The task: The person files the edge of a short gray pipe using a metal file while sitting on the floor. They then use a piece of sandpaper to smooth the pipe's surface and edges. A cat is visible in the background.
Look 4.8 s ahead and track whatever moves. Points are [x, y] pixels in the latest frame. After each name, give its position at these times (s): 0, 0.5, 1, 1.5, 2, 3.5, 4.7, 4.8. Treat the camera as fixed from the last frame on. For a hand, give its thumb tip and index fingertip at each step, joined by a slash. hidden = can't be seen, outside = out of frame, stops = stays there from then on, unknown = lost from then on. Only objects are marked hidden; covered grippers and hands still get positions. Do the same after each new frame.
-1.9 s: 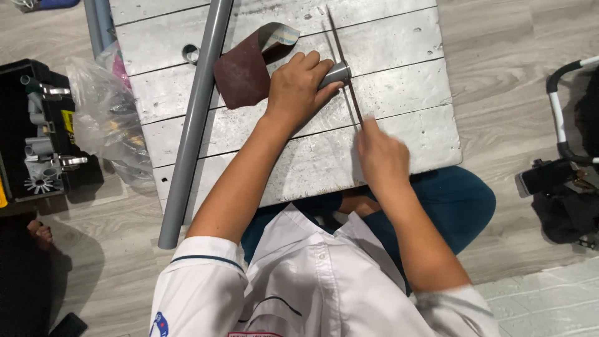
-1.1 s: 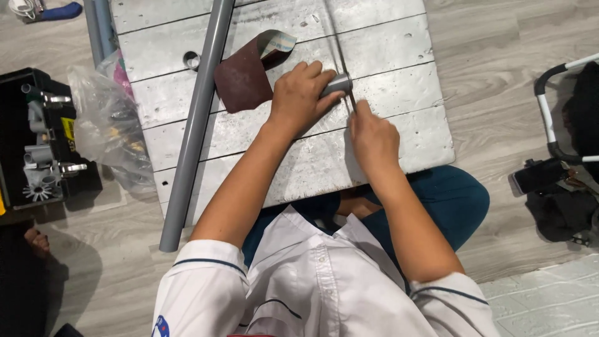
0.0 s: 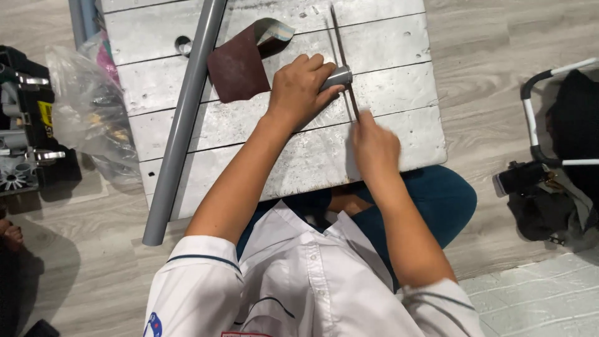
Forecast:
flat metal saw blade with black grip: [347, 75] [343, 61] [350, 65] [344, 66] [348, 85] [344, 77] [337, 77] [338, 75]
left hand: [340, 87]/[331, 70] [340, 85]/[333, 68] [347, 90]/[334, 74] [343, 86]/[332, 74] [340, 83]/[328, 70] [334, 89]/[327, 67] [331, 94]/[321, 76] [331, 90]/[322, 74]
right hand: [356, 125]/[362, 123] [354, 110]/[360, 108] [357, 117]/[362, 117] [356, 118]/[362, 114] [360, 132]/[366, 132] [351, 127]/[357, 125] [343, 127]/[347, 123] [343, 126]/[348, 122]

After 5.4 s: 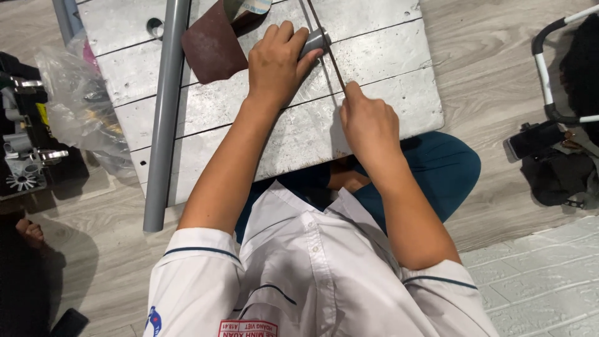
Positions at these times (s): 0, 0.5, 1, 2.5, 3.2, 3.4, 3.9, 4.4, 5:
short gray PVC pipe: [305, 45] [308, 49] [310, 44] [310, 41] [315, 41] [314, 41] [312, 39] [318, 49] [309, 42]
flat metal saw blade with black grip: [329, 49] [327, 37] [326, 28] [329, 33] [338, 46] [342, 58] [344, 67] [336, 46] [332, 40]
right hand: [346, 105]/[351, 101] [344, 89]/[348, 83] [344, 81]/[348, 75] [346, 86]/[349, 72] [352, 98]/[357, 90] [358, 111]/[363, 96] [366, 117]/[371, 118] [350, 99]/[357, 95] [352, 90]/[355, 85]

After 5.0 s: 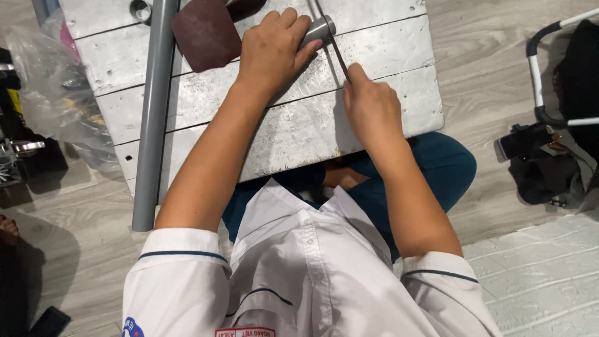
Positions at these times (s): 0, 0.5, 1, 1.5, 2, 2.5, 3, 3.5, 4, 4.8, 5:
flat metal saw blade with black grip: [330, 34] [335, 48] [337, 55] [333, 44] [324, 26] [325, 23] [325, 25] [333, 46] [337, 52] [337, 56] [326, 17]
right hand: [349, 87]/[352, 82] [356, 102]/[357, 93] [357, 115]/[363, 110] [354, 104]/[357, 97] [343, 84]/[348, 80] [338, 87]/[344, 84] [341, 87]/[348, 88] [352, 102]/[358, 100] [356, 112]/[362, 109] [355, 116]/[358, 110] [342, 78]/[346, 71]

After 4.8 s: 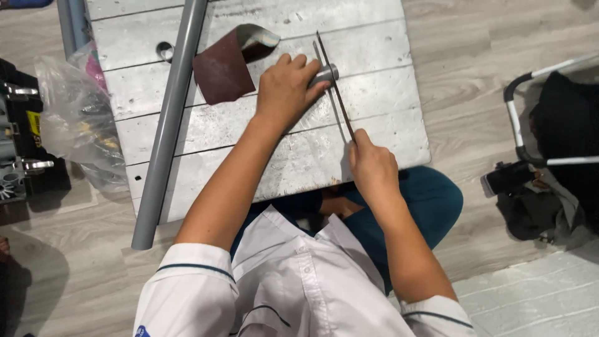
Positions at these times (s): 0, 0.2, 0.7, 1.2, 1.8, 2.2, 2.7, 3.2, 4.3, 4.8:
short gray PVC pipe: [315, 79] [317, 77] [316, 79] [315, 74] [312, 76] [316, 76] [312, 84] [301, 82] [306, 83] [310, 85]
flat metal saw blade with black grip: [340, 96] [330, 65] [330, 69] [335, 80] [334, 107] [452, 125] [455, 113] [351, 73] [355, 92] [355, 92]
left hand: [324, 83]/[312, 69] [326, 80]/[313, 69] [328, 85]/[314, 69] [328, 77]/[310, 68] [324, 80]/[310, 69] [327, 78]/[314, 66] [325, 85]/[312, 73] [310, 89]/[304, 65] [290, 74]/[284, 80] [304, 81]/[291, 81]
right hand: [355, 148]/[357, 143] [344, 115]/[347, 110] [343, 118]/[346, 115] [349, 129]/[352, 119] [348, 155]/[352, 150] [458, 140]/[451, 141] [454, 123]/[449, 116] [380, 110]/[385, 109] [409, 141]/[414, 127] [426, 116]/[432, 104]

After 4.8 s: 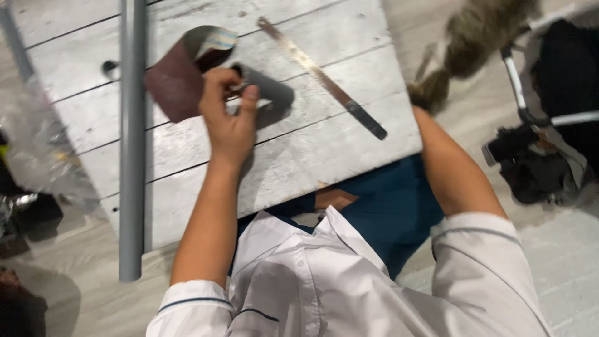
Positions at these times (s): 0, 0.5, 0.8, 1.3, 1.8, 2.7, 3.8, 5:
short gray PVC pipe: [263, 86] [202, 99] [142, 105] [201, 112] [240, 122] [239, 135] [253, 150] [240, 123]
maroon sandpaper sheet: [183, 75] [183, 75] [183, 75] [285, 64] [284, 104] [272, 111] [271, 103] [269, 102]
left hand: [254, 84]/[242, 85] [172, 80]/[189, 48] [99, 92]/[102, 61] [236, 116]/[205, 88] [260, 122]/[233, 104] [256, 136]/[239, 121] [269, 154]/[255, 135] [255, 123]/[235, 113]
right hand: [407, 88]/[413, 74] [369, 43]/[374, 40] [203, 89]/[198, 43] [287, 82]/[288, 50] [285, 129]/[279, 149] [293, 129]/[290, 153] [259, 118]/[262, 102] [283, 88]/[280, 96]

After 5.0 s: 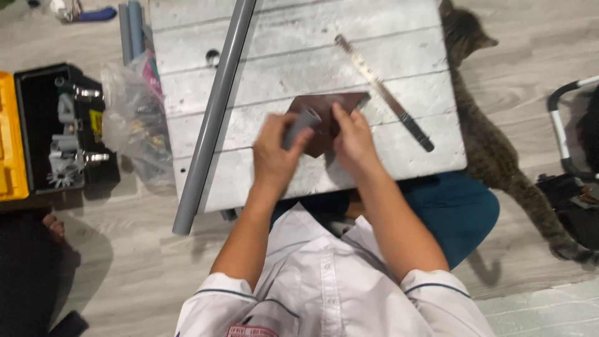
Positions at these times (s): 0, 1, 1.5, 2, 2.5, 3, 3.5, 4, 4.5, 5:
short gray PVC pipe: [299, 128] [371, 132] [364, 151] [336, 153] [324, 155] [316, 159] [327, 153] [323, 155] [322, 156] [346, 138]
maroon sandpaper sheet: [324, 116] [307, 135] [312, 136] [319, 136] [314, 116] [309, 112] [312, 120] [312, 126] [309, 124] [305, 134]
left hand: [313, 130]/[297, 119] [300, 139]/[278, 114] [297, 148]/[301, 113] [305, 147]/[308, 131] [286, 135]/[308, 132] [278, 139]/[301, 127] [297, 145]/[312, 141] [301, 141]/[315, 136] [286, 144]/[302, 139] [290, 143]/[276, 113]
right hand: [339, 107]/[334, 114] [385, 134]/[359, 120] [363, 158]/[369, 136] [326, 155]/[336, 139] [316, 162]/[324, 142] [308, 167]/[313, 145] [317, 162]/[330, 139] [312, 167]/[326, 147] [310, 165]/[328, 154] [340, 147]/[349, 123]

